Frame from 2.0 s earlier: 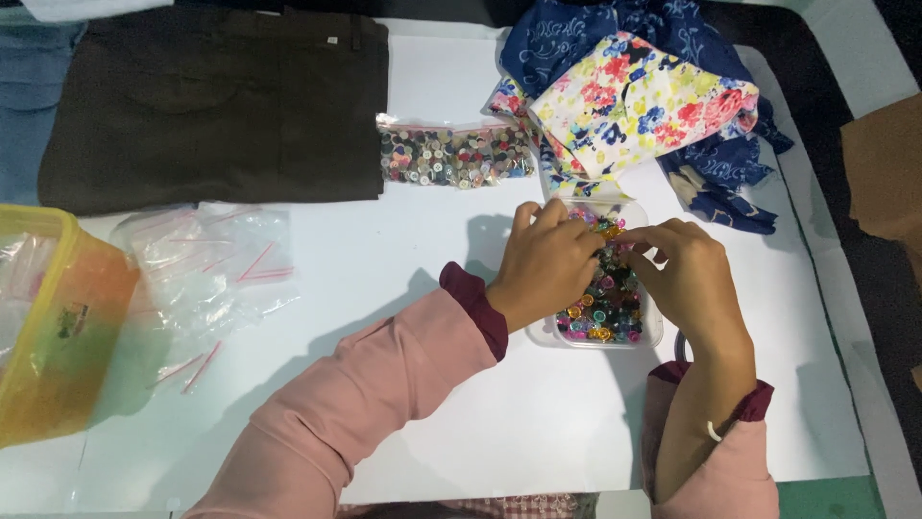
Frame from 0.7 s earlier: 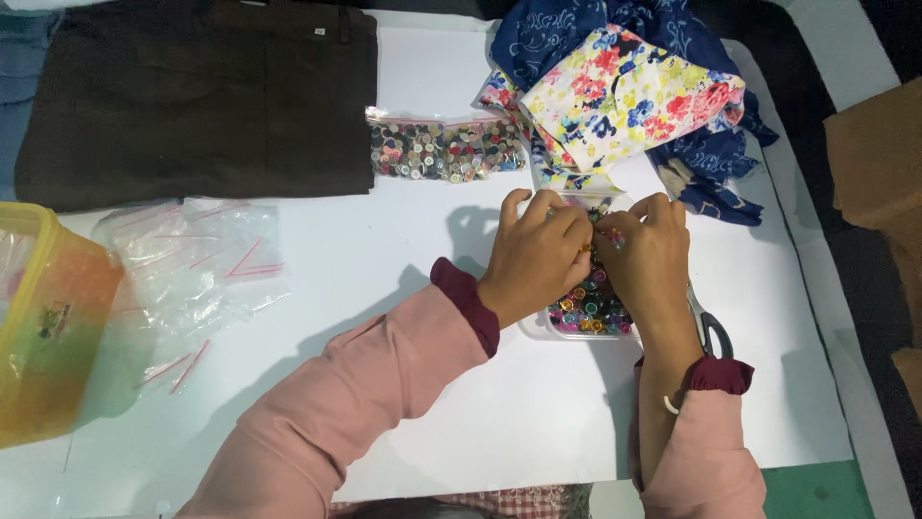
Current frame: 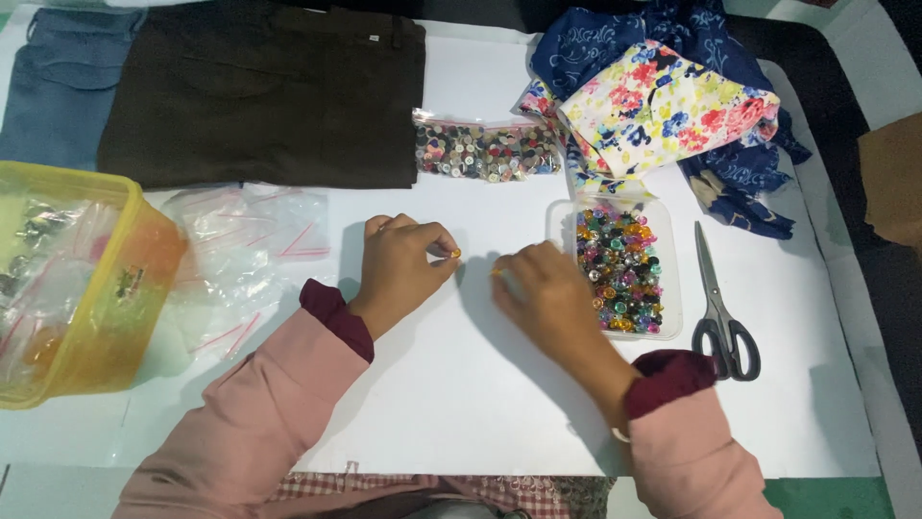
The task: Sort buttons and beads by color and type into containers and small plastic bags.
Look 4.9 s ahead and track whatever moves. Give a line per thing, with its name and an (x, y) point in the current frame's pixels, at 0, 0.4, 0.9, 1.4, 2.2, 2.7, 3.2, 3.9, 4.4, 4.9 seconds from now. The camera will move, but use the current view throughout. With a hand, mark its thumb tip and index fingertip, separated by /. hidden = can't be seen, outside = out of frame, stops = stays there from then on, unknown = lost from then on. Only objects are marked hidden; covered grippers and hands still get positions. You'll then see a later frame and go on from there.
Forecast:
orange button: (497, 271) (490, 268) (480, 264) (471, 261) stops
orange button: hidden hidden hidden hidden (626, 234) (469, 250) stops
left hand: (448, 258)/(449, 253) (438, 256)/(439, 247) (512, 252)/(519, 237) (592, 227)/(589, 235) (561, 223)/(560, 218) (451, 252)/(448, 251) (455, 247)/(460, 228) (635, 234)/(635, 236) (630, 231)/(626, 233) (630, 230)/(632, 229)
right hand: (503, 278)/(501, 268) (467, 255)/(468, 248) (615, 222)/(615, 216) (603, 245)/(604, 233) (617, 222)/(619, 212) (484, 260)/(476, 252) (573, 222)/(564, 210) (649, 244)/(651, 235) stops

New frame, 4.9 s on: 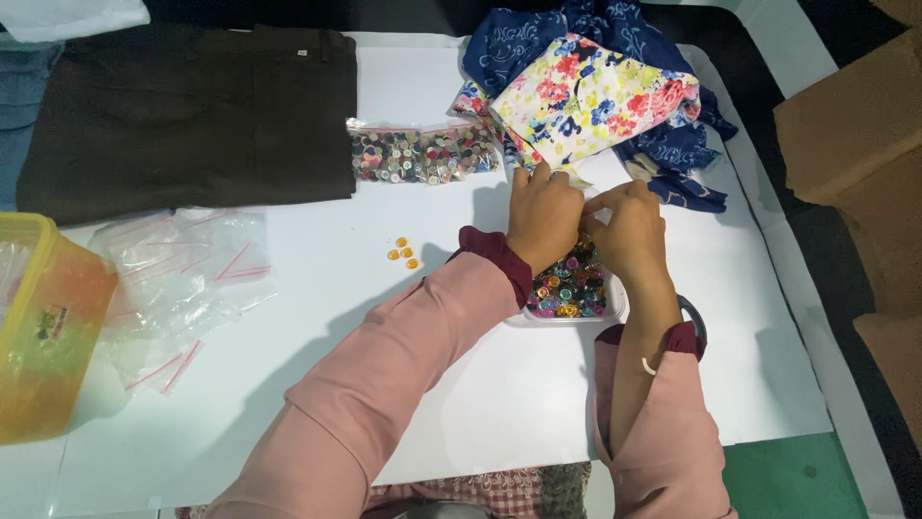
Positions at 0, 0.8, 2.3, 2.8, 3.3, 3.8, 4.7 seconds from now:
orange button: hidden (482, 209) (394, 253) stops
left hand: (568, 214)/(569, 213) (473, 219)/(472, 214) (501, 253)/(507, 240) (554, 217)/(558, 218) (552, 217)/(553, 219) (550, 217)/(552, 218) (550, 216)/(559, 211)
right hand: (590, 221)/(588, 213) (574, 200)/(568, 186) (592, 218)/(589, 209) (582, 222)/(577, 210) stops

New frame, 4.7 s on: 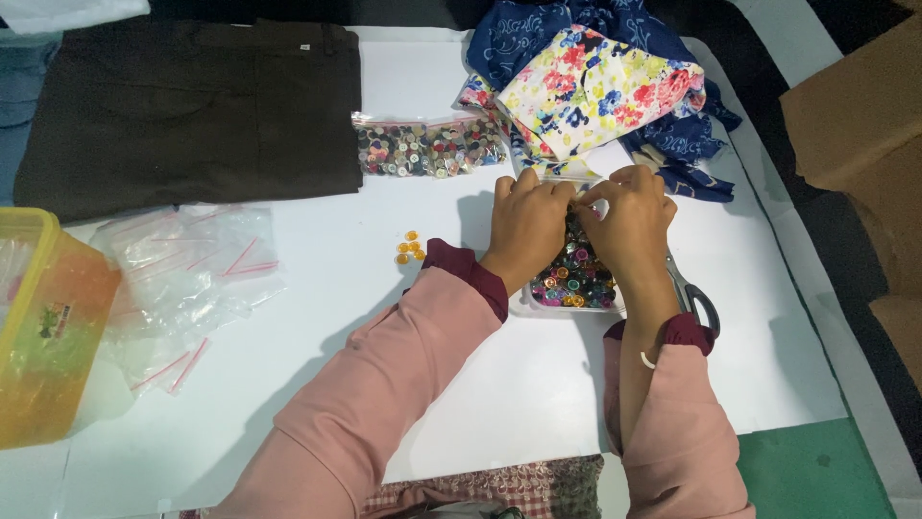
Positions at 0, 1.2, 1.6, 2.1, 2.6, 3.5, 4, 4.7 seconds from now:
small clear zip bag: hidden hidden hidden hidden hidden (193, 321) (190, 309) (273, 272)
left hand: (559, 207)/(568, 201) (386, 247)/(398, 230) (394, 261)/(403, 242) (380, 258)/(394, 238) (286, 268)/(279, 238) (173, 381)/(161, 353) (151, 393)/(67, 360) (154, 289)/(102, 266)
right hand: (585, 212)/(588, 205) (440, 264)/(437, 260) (433, 265)/(433, 258) (426, 266)/(419, 256) (432, 261)/(414, 243) (213, 327)/(210, 319) (213, 294)/(204, 290) (312, 240)/(308, 236)

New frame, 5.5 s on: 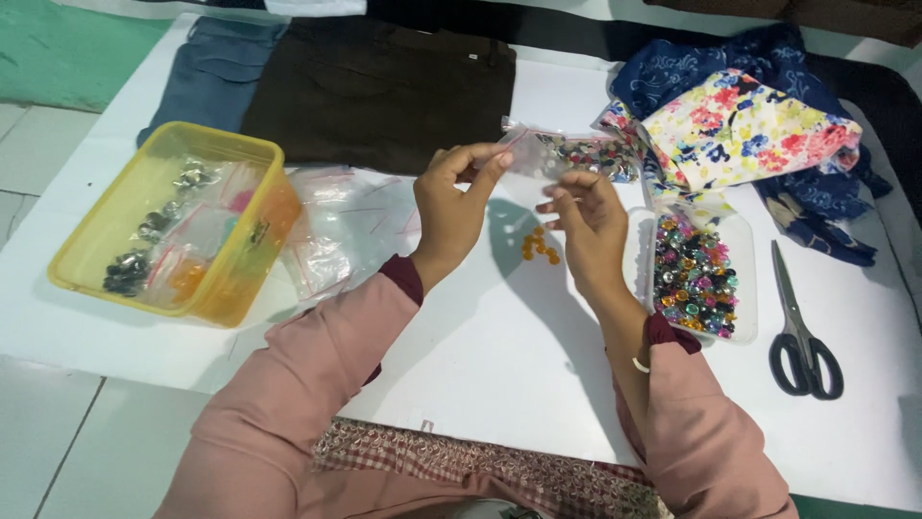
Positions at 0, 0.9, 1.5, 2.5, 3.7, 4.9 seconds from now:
small clear zip bag: (533, 156) (535, 222) (519, 209) (512, 215) stops
left hand: (511, 157)/(505, 150) (532, 245)/(550, 192) (532, 222)/(520, 191) (534, 233)/(525, 192) (539, 232)/(526, 193) (531, 222)/(519, 185)
right hand: (559, 189)/(563, 177) (532, 228)/(532, 221) (556, 217)/(549, 207) (548, 203)/(551, 188) (556, 242)/(551, 229) (540, 238)/(533, 228)

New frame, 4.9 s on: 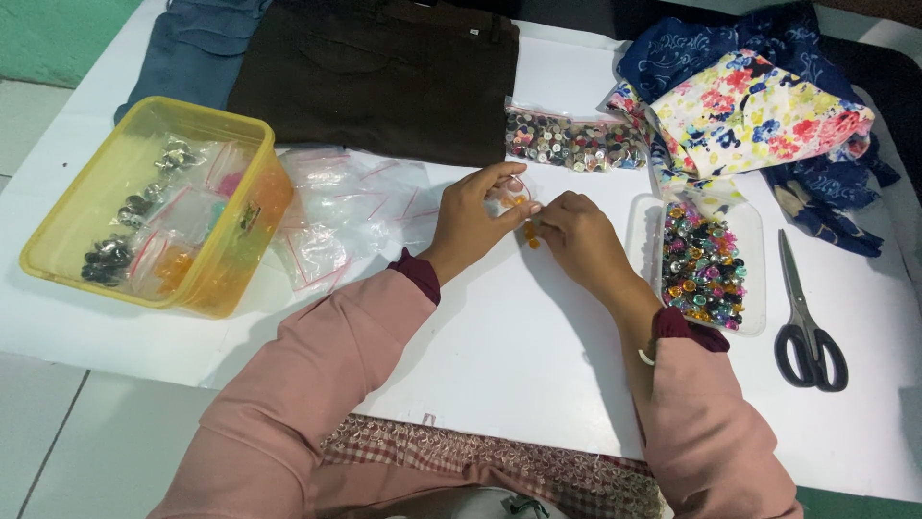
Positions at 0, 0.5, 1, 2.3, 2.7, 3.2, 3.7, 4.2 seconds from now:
small clear zip bag: (511, 198) (515, 200) (520, 203) (527, 198) (526, 203) (519, 192) (303, 221) (126, 223)
left hand: (536, 209)/(524, 169) (541, 218)/(533, 171) (536, 220)/(536, 175) (537, 222)/(540, 166) (540, 224)/(538, 167) (521, 211)/(521, 187) (241, 239)/(246, 217) (73, 235)/(33, 206)
right hand: (543, 225)/(536, 215) (565, 195)/(560, 181) (545, 194)/(545, 176) (532, 201)/(538, 184) (526, 205)/(533, 196) (530, 201)/(532, 194) (330, 248)/(331, 238) (156, 245)/(148, 234)

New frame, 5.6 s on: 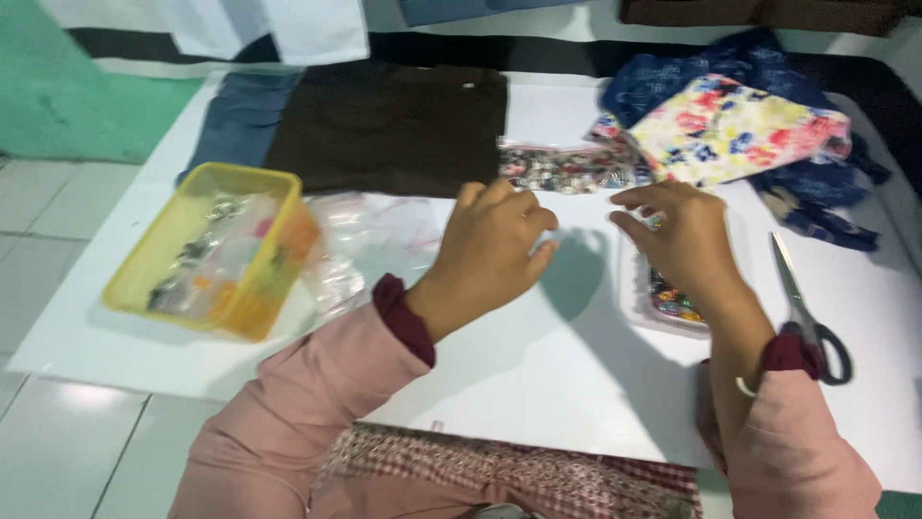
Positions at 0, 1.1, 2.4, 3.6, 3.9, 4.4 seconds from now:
orange button: hidden hidden (652, 231) (584, 235) (546, 237) (523, 233)
left hand: (548, 247)/(551, 230) (672, 234)/(663, 236) (651, 238)/(654, 223) (581, 241)/(585, 230) (544, 243)/(549, 233) (525, 244)/(532, 231)
right hand: (617, 217)/(615, 201) (690, 255)/(691, 246) (686, 239)/(689, 235) (670, 244)/(667, 240) (671, 243)/(671, 239) (581, 241)/(579, 231)

